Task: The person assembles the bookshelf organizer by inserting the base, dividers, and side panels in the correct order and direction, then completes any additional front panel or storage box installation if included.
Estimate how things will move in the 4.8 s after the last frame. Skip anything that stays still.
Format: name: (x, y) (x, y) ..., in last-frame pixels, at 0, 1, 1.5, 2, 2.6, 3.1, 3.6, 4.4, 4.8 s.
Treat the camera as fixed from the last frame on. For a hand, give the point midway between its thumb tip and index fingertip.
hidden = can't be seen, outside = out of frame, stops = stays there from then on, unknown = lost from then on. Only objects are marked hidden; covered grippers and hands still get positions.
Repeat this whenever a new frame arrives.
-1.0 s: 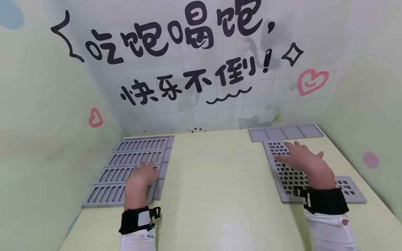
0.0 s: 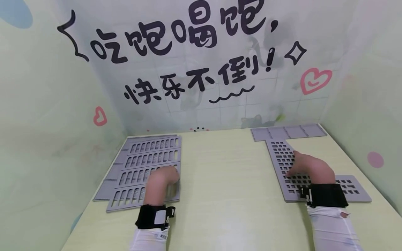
gray slotted base panel: (148, 169) (197, 177) (201, 178) stops
gray L-shaped perforated divider: (296, 178) (296, 178) (297, 177) (301, 176) (295, 153) (288, 145) (285, 143) (248, 123) (244, 126)
left hand: (171, 177) (219, 199) (221, 195) stops
right hand: (286, 163) (286, 164) (288, 163) (295, 153) (293, 130) (288, 134) (284, 144) (250, 124) (248, 127)

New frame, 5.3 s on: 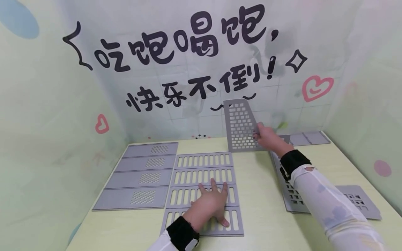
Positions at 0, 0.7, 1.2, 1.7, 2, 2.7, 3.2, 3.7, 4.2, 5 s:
gray L-shaped perforated divider: (246, 133) (233, 134) (220, 135) (221, 135) (217, 135) (194, 137) (191, 138) (191, 138) (188, 138) (188, 137)
right hand: (249, 134) (235, 137) (224, 139) (246, 137) (247, 141) (228, 144) (222, 147) (220, 148) stops

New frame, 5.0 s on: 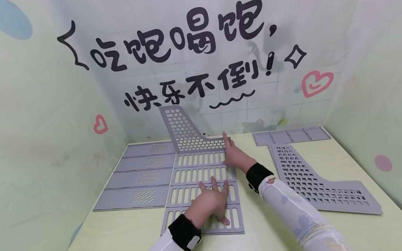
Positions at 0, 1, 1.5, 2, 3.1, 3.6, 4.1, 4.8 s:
gray L-shaped perforated divider: (303, 183) (303, 183) (303, 183) (303, 183) (302, 181) (298, 173) (281, 150) (254, 146)
right hand: (217, 147) (218, 147) (218, 148) (223, 166) (285, 162) (289, 150) (276, 125) (254, 132)

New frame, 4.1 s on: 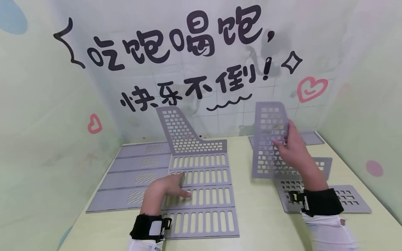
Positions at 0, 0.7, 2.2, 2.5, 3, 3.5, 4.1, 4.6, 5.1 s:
gray L-shaped perforated divider: (278, 153) (251, 149) (256, 148) (255, 149) (247, 149) (245, 149) (245, 149) (245, 150) (241, 150)
right hand: (273, 129) (251, 136) (257, 139) (263, 155) (258, 154) (281, 151) (285, 152) (285, 154) (281, 154)

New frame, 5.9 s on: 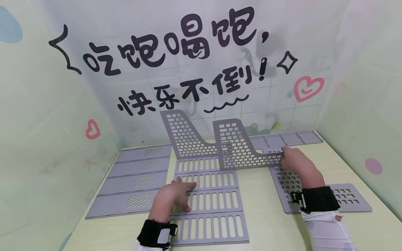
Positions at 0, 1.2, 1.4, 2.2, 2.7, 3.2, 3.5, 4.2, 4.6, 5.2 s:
gray slotted base panel: (205, 191) (205, 191) (205, 191) (205, 191) (205, 191) (205, 191) (205, 191) (206, 191) (207, 187) (207, 181)
gray L-shaped perforated divider: (238, 151) (214, 152) (208, 152) (191, 153) (187, 154) (185, 156) (185, 156) (190, 148) stops
left hand: (187, 196) (187, 197) (187, 197) (187, 197) (187, 197) (187, 197) (188, 197) (212, 209) (212, 207) (213, 203)
right hand: (278, 155) (257, 157) (250, 157) (235, 161) (233, 163) (232, 165) (231, 164) (270, 163) (276, 166) (275, 167)

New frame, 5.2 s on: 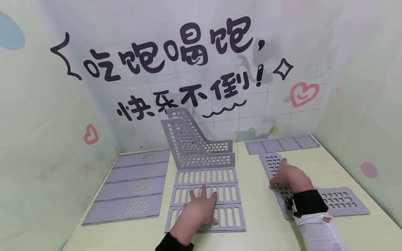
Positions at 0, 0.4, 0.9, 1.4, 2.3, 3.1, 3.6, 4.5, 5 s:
gray L-shaped perforated divider: (290, 187) (288, 179) (263, 157) (256, 163) (255, 166) (254, 164) (254, 164) (248, 164) (230, 165)
right hand: (273, 171) (271, 159) (249, 143) (242, 147) (253, 148) (252, 152) (276, 171) (269, 177) (253, 176)

